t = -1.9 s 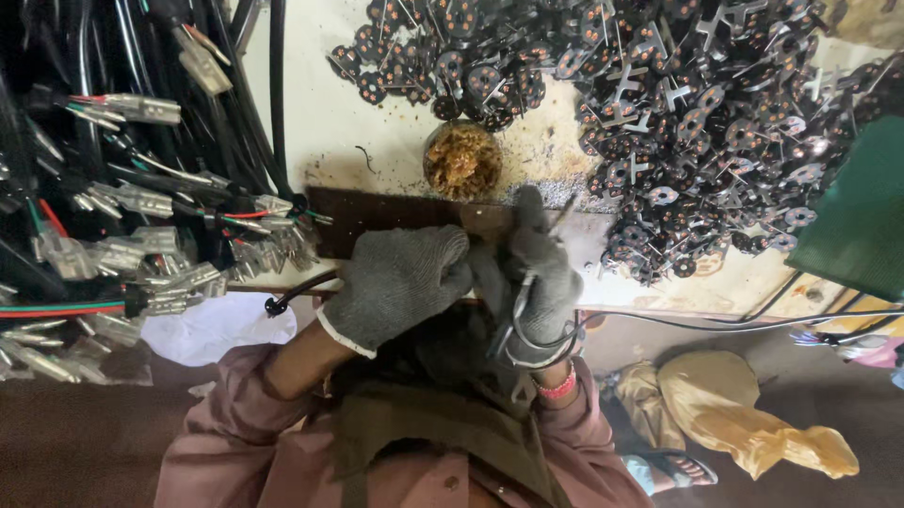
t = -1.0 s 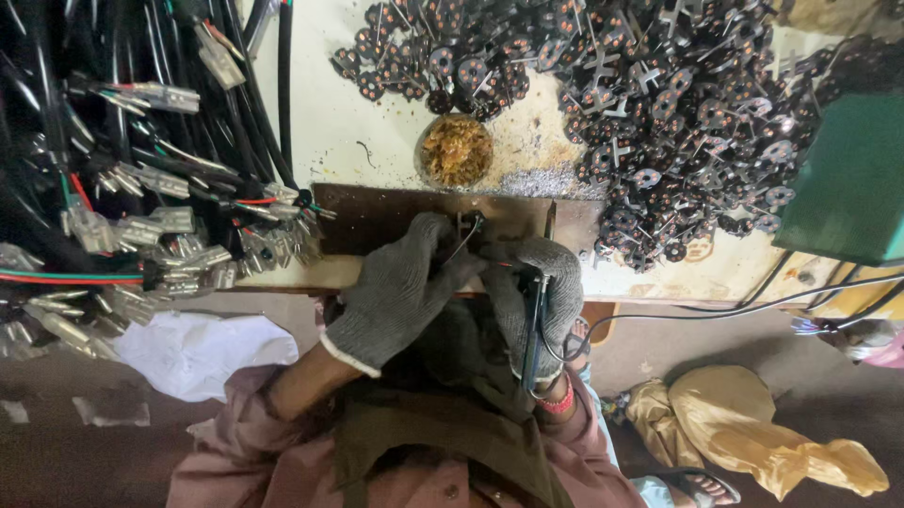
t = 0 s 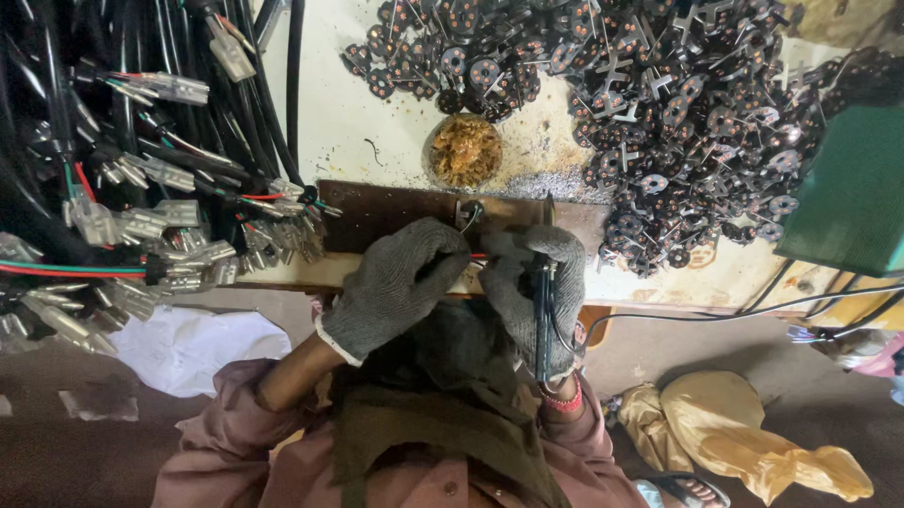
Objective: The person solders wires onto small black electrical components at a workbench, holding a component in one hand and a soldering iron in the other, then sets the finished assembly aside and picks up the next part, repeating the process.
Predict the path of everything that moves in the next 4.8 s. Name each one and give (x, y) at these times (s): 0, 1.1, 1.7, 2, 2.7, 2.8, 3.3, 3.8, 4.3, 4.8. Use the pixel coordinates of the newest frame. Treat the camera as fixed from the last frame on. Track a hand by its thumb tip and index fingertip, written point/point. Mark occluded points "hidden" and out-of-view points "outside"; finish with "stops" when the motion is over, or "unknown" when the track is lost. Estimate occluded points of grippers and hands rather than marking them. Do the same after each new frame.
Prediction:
soldering iron: (545, 286) (563, 300) (520, 290) (522, 292) (519, 288) (520, 288) (529, 328) (508, 343) stops
black cable with round component on its end: (459, 246) (393, 162) (459, 247) (462, 249) (323, 289) stops
left hand: (464, 262)/(458, 250) (422, 210)/(415, 193) (447, 282)/(459, 266) (449, 264)/(457, 243) (462, 249)/(455, 241) (463, 248)/(454, 237) (463, 250)/(451, 240) (467, 267)/(463, 247) (467, 268)/(461, 246) (462, 269)/(468, 243)
right hand: (490, 272)/(528, 243) (520, 262)/(534, 254) (475, 262)/(503, 246) (489, 249)/(499, 237) (470, 259)/(492, 227) (473, 255)/(494, 230) (503, 313)/(508, 306) (498, 324)/(495, 305) (505, 330)/(501, 308) (491, 321)/(494, 303)

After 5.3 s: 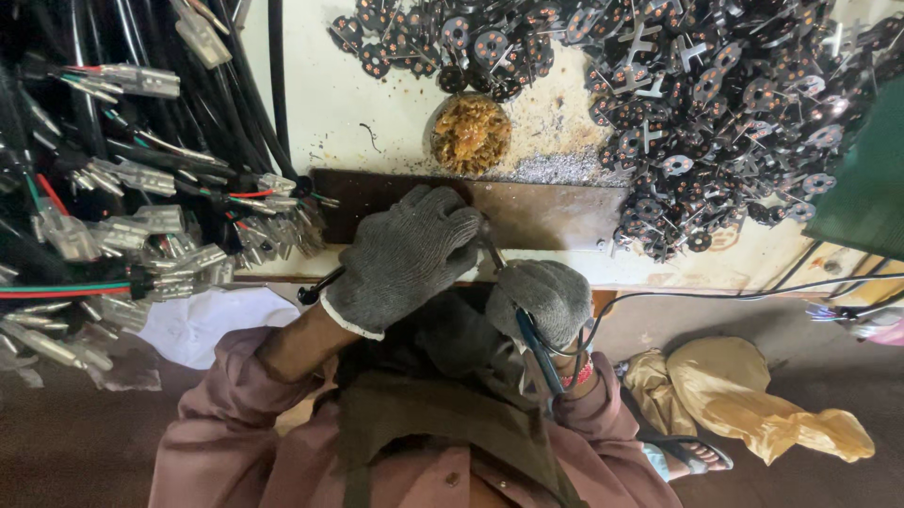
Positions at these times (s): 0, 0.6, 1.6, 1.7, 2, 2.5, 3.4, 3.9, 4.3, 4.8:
soldering iron: (520, 313) (528, 314) (527, 316) (521, 316) (543, 303) (567, 299) (541, 277) (581, 305) (521, 270) (594, 267)
black cable with round component on its end: (326, 282) (328, 281) (327, 282) (327, 282) (327, 282) (302, 290) (299, 293) (337, 281) (337, 282) (432, 263)
small black round component: hidden hidden hidden hidden hidden hidden (501, 210) (520, 198) stops
left hand: (475, 259)/(476, 228) (475, 257)/(474, 225) (478, 251)/(466, 231) (478, 249)/(466, 230) (471, 246)/(468, 223) (431, 226)/(430, 217) (431, 222)/(426, 220) (485, 243)/(476, 224) (488, 261)/(478, 229) (404, 278)/(416, 243)
right hand: (497, 297)/(506, 279) (502, 302)/(508, 277) (498, 296)/(503, 276) (502, 287)/(508, 283) (534, 261)/(527, 282) (549, 238)/(543, 225) (501, 233)/(527, 224) (557, 275)/(560, 256) (506, 232)/(514, 229) (577, 235)/(594, 225)

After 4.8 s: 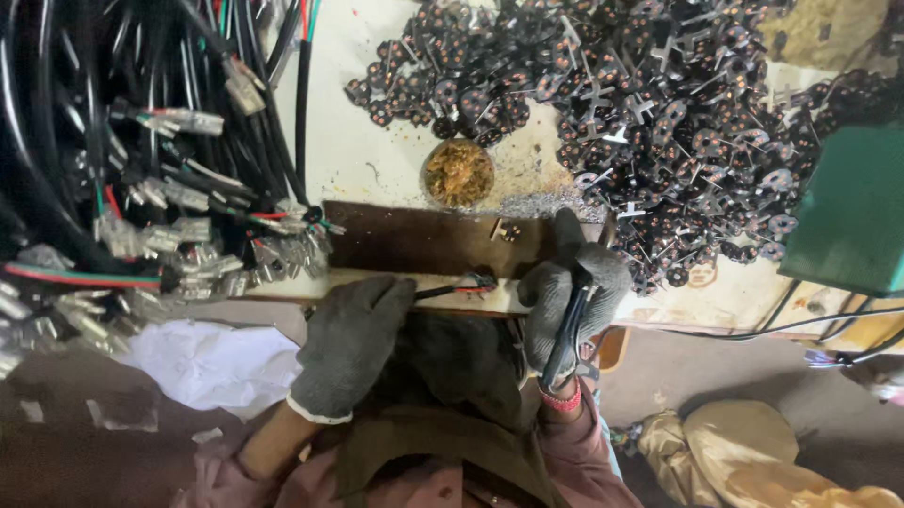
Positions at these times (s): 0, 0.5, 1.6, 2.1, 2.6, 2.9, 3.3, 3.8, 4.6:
soldering iron: (579, 299) (583, 285) (577, 287) (576, 292) (529, 358) (605, 356) (579, 374) (547, 321) (554, 335)
black cable with red and green wires: (302, 119) (302, 119) (347, 111) (224, 117) (463, 263) (489, 325) (401, 285) (430, 305) (437, 314)
left hand: (401, 305)/(414, 274) (368, 153)/(345, 96) (358, 141)/(327, 145) (266, 168)/(247, 136) (435, 259)/(447, 244) (465, 348)/(478, 322) (421, 276)/(422, 262) (455, 307)/(457, 289) (460, 312)/(466, 302)
right hand: (562, 268)/(578, 260) (556, 257)/(564, 262) (550, 257)/(569, 248) (558, 254)/(568, 244) (549, 338)/(569, 298) (577, 291)/(595, 303) (568, 285)/(569, 273) (486, 299)/(530, 273) (487, 320)/(513, 296)

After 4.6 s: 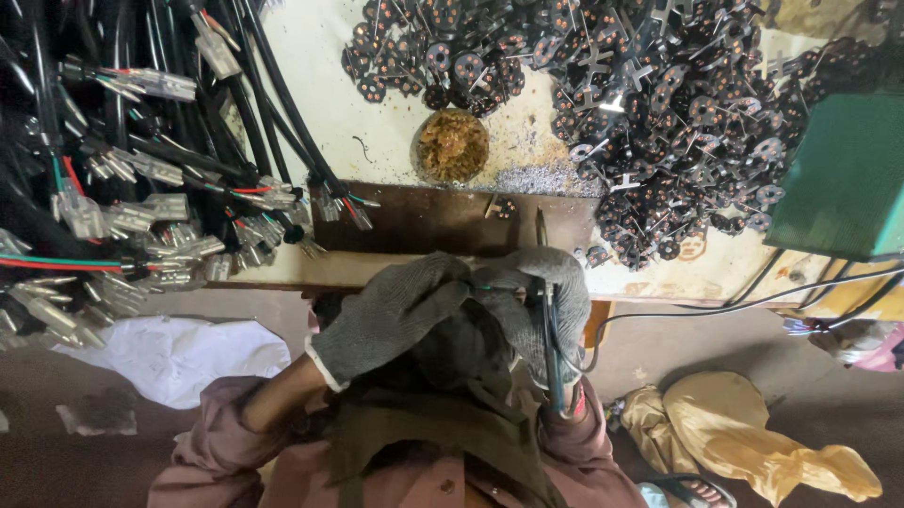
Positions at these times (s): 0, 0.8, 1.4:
soldering iron: (549, 310) (548, 310) (506, 278)
black cable with red and green wires: (431, 294) (412, 257) (411, 246)
small black round component: (503, 209) (503, 209) (465, 218)
left hand: (454, 291)/(459, 281) (441, 252)/(432, 240) (434, 240)/(427, 227)
right hand: (481, 299)/(509, 273) (516, 245)/(536, 262) (461, 242)/(487, 227)

